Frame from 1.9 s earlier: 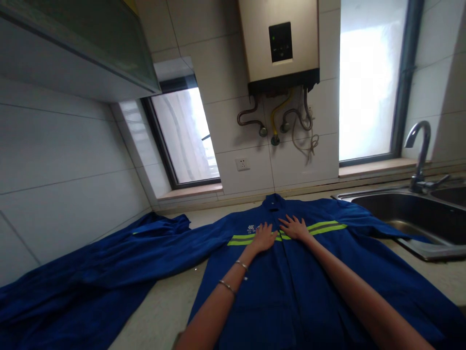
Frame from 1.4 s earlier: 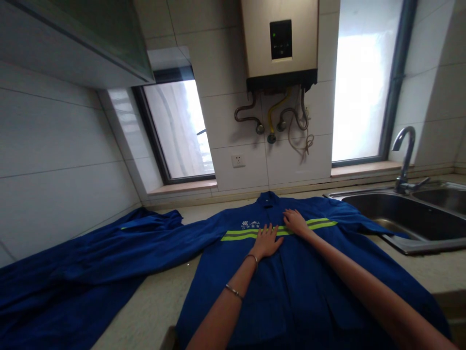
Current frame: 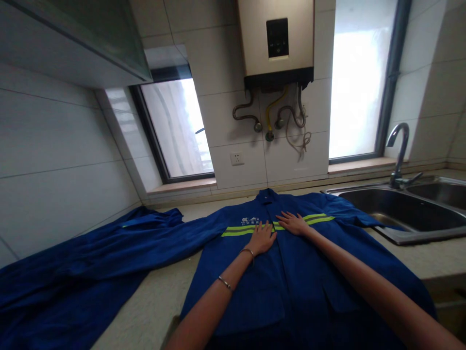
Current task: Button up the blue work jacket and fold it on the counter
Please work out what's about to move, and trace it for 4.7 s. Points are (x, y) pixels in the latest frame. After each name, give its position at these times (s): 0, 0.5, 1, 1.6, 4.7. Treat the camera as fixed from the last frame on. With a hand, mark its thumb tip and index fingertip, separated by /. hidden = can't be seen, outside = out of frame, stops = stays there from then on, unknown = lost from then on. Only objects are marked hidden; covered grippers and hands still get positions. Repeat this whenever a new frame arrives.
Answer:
left hand: (277, 234)/(273, 225) (263, 298)/(258, 264) (224, 334)/(240, 279) (219, 333)/(239, 280) unknown
right hand: (280, 223)/(277, 216) (280, 223)/(277, 216) (286, 220)/(282, 215) (318, 234)/(313, 225) (275, 237)/(270, 227)

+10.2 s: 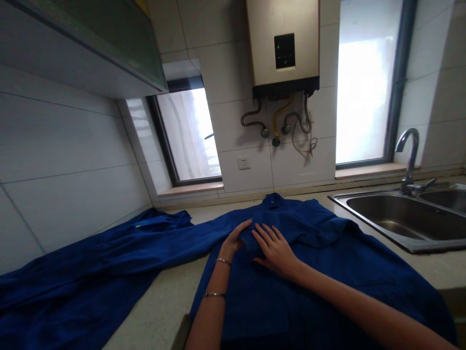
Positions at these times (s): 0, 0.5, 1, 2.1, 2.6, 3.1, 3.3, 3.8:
left hand: (250, 223)/(255, 218) (256, 233)/(259, 223) (258, 223)/(257, 224) (258, 218)/(262, 215) (269, 238)/(266, 229) unknown
right hand: (257, 260)/(252, 233) (273, 234)/(276, 224) (281, 223)/(277, 221) (343, 182)/(333, 183) unknown

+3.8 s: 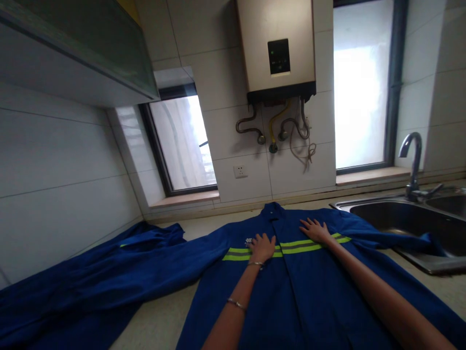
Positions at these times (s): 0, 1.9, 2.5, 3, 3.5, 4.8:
blue work jacket with reflective stripes: (288, 280) (291, 287) (293, 289) (294, 290) (293, 290) (291, 293)
left hand: (274, 240)/(266, 240) (270, 230)/(272, 227) (277, 234)/(273, 232) (266, 226)/(269, 228) (270, 240)/(264, 247) (261, 219)/(262, 217)
right hand: (301, 229)/(301, 221) (323, 231)/(321, 231) (321, 227)/(320, 222) (318, 228)/(320, 230) (316, 218)/(315, 217) (282, 205)/(279, 205)

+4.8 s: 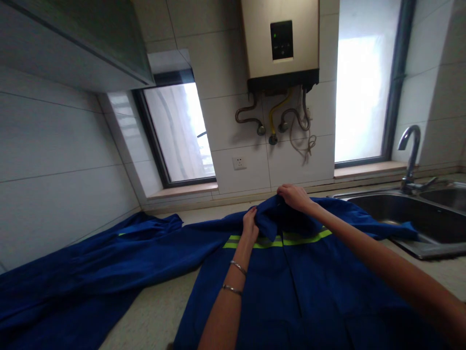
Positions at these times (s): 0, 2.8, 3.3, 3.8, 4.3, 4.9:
blue work jacket with reflective stripes: (289, 275) (287, 262) stops
left hand: (260, 208)/(262, 206) (291, 245)/(290, 228) (295, 241)/(289, 229) stops
right hand: (281, 193)/(279, 194) (259, 203)/(262, 202) (278, 197)/(279, 195) (278, 199)/(281, 199) (278, 200)/(280, 199) (275, 203)/(277, 201)

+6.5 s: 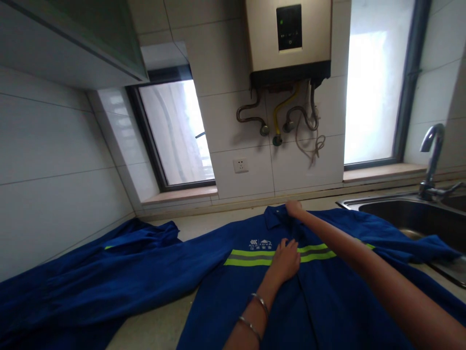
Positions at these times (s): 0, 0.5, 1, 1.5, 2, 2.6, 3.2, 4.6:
left hand: (300, 254)/(301, 245) (306, 257)/(298, 244) (308, 258)/(297, 243) (306, 259)/(297, 243) (295, 249)/(286, 240) (296, 251)/(289, 235) (272, 258)/(268, 246) (247, 272)/(247, 255)
right hand: (286, 211)/(288, 209) (292, 208)/(293, 211) (285, 213)/(292, 206) (265, 217)/(268, 211) (293, 209)/(294, 206) (298, 223)/(299, 214) (313, 235)/(314, 225) (335, 242)/(336, 228)

